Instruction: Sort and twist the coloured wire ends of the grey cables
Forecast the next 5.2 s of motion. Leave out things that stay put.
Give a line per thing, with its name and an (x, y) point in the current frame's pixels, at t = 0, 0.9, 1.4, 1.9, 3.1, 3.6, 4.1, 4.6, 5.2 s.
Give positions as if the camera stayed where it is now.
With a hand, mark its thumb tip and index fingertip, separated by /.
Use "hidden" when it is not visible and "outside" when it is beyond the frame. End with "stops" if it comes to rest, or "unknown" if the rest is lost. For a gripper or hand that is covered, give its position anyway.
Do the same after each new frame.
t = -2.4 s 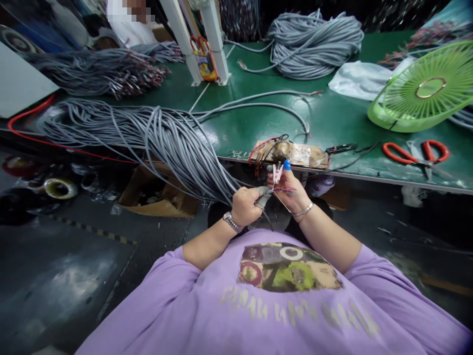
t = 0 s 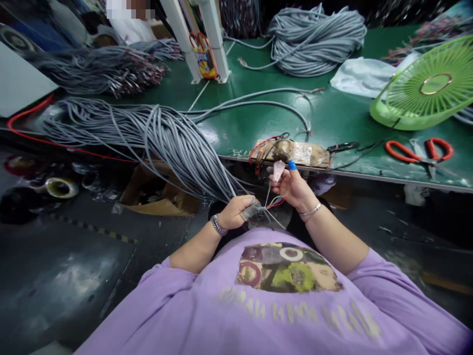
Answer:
pair of grey cables with coloured wire ends: (256, 99) (256, 99) (256, 99) (256, 99) (275, 97) (302, 208) (243, 202) (260, 202) (258, 199)
left hand: (258, 209)/(256, 214) (265, 203)/(262, 208) (256, 207)/(258, 201) (246, 137)/(248, 131) (276, 104)/(274, 99) (310, 212)/(309, 213) (263, 211)/(256, 213) (272, 218)/(270, 217) (256, 197)/(259, 196)
right hand: (288, 157)/(276, 172) (288, 156)/(274, 171) (303, 167)/(296, 178) (338, 138)/(335, 149) unknown

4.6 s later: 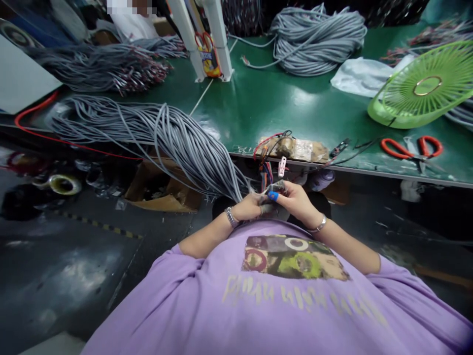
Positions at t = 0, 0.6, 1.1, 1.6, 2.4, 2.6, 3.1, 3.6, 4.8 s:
pair of grey cables with coloured wire ends: (265, 195) (263, 192) (265, 195) (261, 198) (259, 202) (261, 207) (264, 205) (260, 189) (268, 183)
left hand: (276, 210)/(273, 209) (261, 190)/(263, 189) (274, 201)/(275, 189) (265, 199)/(267, 198) (263, 204)/(263, 202) (265, 210)/(268, 208) (269, 213)/(272, 209) (264, 192)/(265, 189) (275, 185)/(276, 184)
right hand: (269, 194)/(271, 193) (276, 185)/(281, 188) (274, 188)/(280, 186) (284, 185)/(284, 185) (301, 194)/(291, 194) (287, 197)/(288, 192) (278, 190)/(284, 186) (288, 160)/(283, 173) (289, 153)/(279, 168)

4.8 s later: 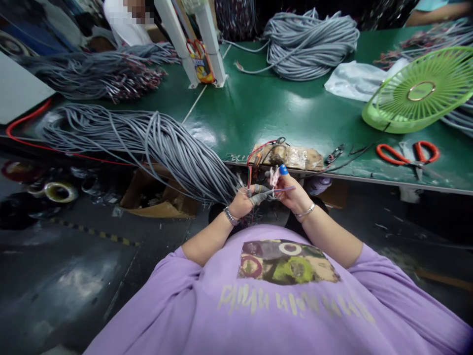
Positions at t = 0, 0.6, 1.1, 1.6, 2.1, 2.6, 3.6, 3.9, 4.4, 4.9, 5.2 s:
pair of grey cables with coloured wire ends: (262, 193) (255, 210) (260, 211) (255, 205) (259, 208) (259, 188) (262, 193) (262, 202) (261, 212) (255, 203) (266, 206)
left hand: (269, 195)/(270, 193) (256, 215)/(260, 211) (261, 217)/(264, 213) (255, 207)/(252, 204) (261, 209)/(256, 212) (263, 186)/(254, 193) (270, 192)/(258, 197) (270, 203)/(260, 207) (267, 212)/(257, 215) (268, 205)/(268, 205) (269, 214)/(274, 216)
right hand: (283, 162)/(273, 177) (285, 167)/(276, 182) (281, 203)/(277, 207) (271, 208)/(274, 211) (273, 198)/(274, 199) (286, 166)/(274, 181) (286, 167)/(272, 180) (292, 171)/(276, 183) (294, 174)/(281, 185) (289, 185)/(284, 190) (277, 201)/(278, 202)

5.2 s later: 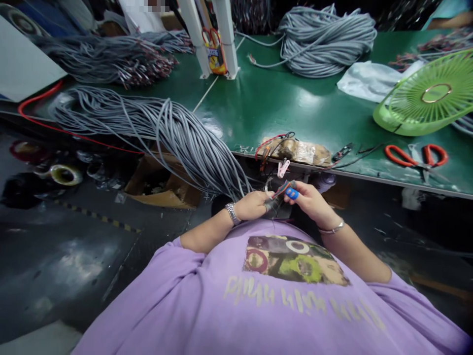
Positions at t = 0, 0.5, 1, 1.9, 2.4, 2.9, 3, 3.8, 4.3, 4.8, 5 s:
pair of grey cables with coloured wire ends: (272, 197) (270, 193) (268, 197) (266, 186) (268, 191) (254, 194) (253, 194) (251, 196) (266, 197) stops
left hand: (274, 205)/(279, 208) (274, 206)/(270, 206) (273, 207)/(268, 200) (273, 190)/(267, 192) (269, 195)/(267, 192) (259, 186)/(258, 185) (257, 186)/(257, 186) (243, 189)/(245, 192) (265, 200)/(262, 200) (263, 204)/(262, 205) (264, 203)/(262, 204)
right hand: (285, 191)/(284, 194) (287, 184)/(284, 191) (272, 196)/(277, 201) (300, 202)/(301, 211) (272, 192)/(278, 200) (256, 203)/(262, 205) (255, 203)/(260, 206) (265, 193)/(267, 199) (299, 192)/(296, 185) (276, 195)/(275, 188) (276, 193)/(280, 186)

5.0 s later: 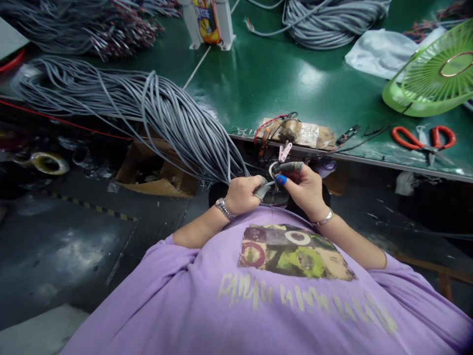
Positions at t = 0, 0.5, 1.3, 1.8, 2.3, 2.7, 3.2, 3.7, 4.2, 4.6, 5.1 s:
pair of grey cables with coloured wire ends: (270, 183) (267, 184) (269, 184) (271, 181) (266, 177) (262, 173) (259, 170) (247, 182) (250, 181) (257, 189) (262, 195)
left hand: (264, 189)/(262, 191) (262, 189)/(261, 191) (262, 190)/(264, 188) (262, 195)/(267, 191) (261, 184)/(262, 166) (261, 181)/(253, 156) (255, 176)/(247, 154) (248, 164)/(242, 171) (245, 182)/(246, 182) (254, 190)/(255, 188) (258, 193)/(262, 194)
right hand: (277, 178)/(281, 171) (271, 181)/(278, 171) (278, 172)/(284, 166) (280, 171)/(286, 167) (276, 184)/(280, 176) (293, 168)/(289, 172) (264, 177)/(271, 186) (261, 207)/(263, 208) (259, 178)/(255, 158) (273, 189)/(265, 189) (276, 197)/(270, 196)

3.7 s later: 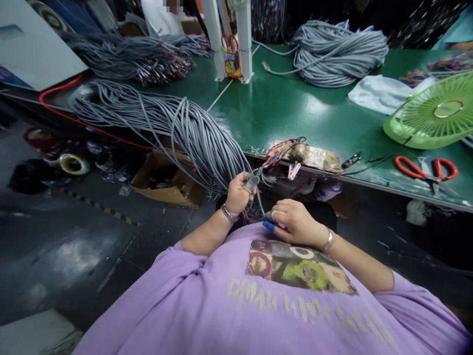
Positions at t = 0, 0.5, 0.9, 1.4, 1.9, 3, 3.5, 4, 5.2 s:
pair of grey cables with coloured wire ends: (258, 195) (262, 195) (267, 203) (271, 209) (273, 208) (284, 190) (280, 201) (275, 193) (281, 190)
left hand: (260, 179)/(253, 185) (257, 195)/(256, 196) (265, 204)/(265, 202) (269, 207)/(270, 209) (271, 206)/(274, 205) (286, 191)/(283, 189) (280, 206)/(279, 205) (275, 196)/(274, 192) (281, 193)/(281, 190)
right hand: (270, 220)/(272, 221) (271, 193)/(267, 174) (282, 204)/(274, 203) (285, 212)/(279, 211) (307, 176)/(306, 188) (301, 159)/(291, 172) (305, 166)/(293, 177) (302, 190)/(282, 188) (311, 177)/(306, 188)

